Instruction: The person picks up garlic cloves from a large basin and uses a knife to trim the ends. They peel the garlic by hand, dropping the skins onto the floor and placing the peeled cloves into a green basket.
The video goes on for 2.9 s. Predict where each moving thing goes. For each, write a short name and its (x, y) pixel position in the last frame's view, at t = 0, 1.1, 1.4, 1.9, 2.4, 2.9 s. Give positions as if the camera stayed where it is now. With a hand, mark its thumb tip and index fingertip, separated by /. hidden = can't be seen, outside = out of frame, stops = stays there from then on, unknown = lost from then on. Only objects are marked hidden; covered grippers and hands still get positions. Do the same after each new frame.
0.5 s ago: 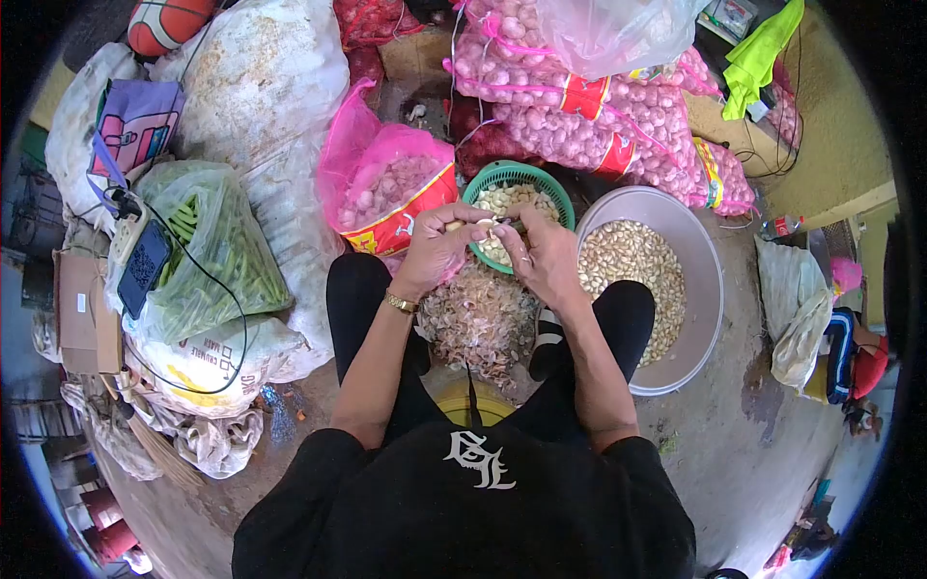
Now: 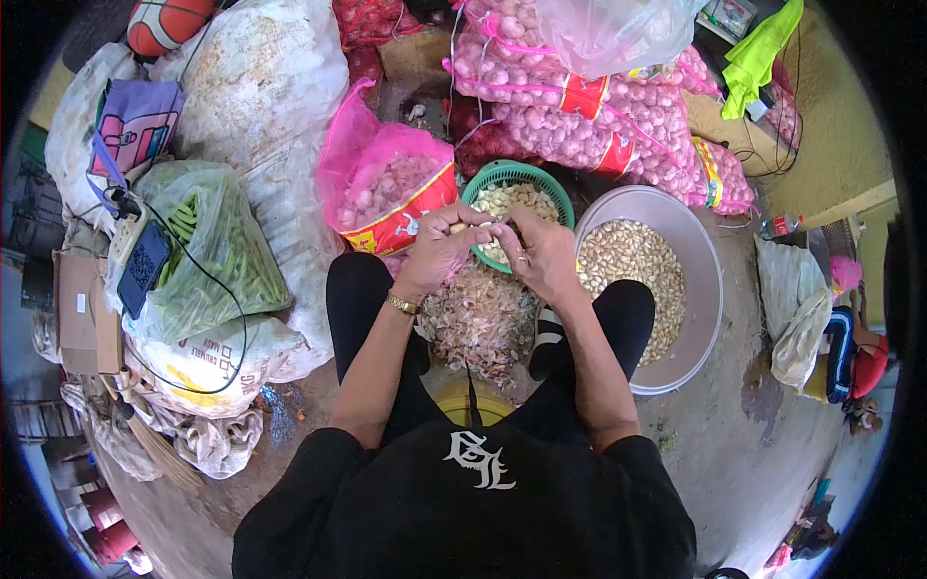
small green-handled knife: (511, 227) (512, 259) (510, 259) (558, 236) (501, 233) (496, 230)
garlic clove: (485, 227) (454, 203) (460, 192) hidden hidden hidden
left hand: (483, 233)/(487, 221) (437, 203)/(467, 192) (445, 189)/(471, 177) (502, 166)/(508, 180) (448, 189)/(461, 180) (432, 199)/(459, 205)
right hand: (494, 231)/(510, 229) (492, 271)/(509, 249) (501, 264)/(496, 250) (539, 240)/(544, 229) (492, 247)/(499, 238) (480, 237)/(486, 224)

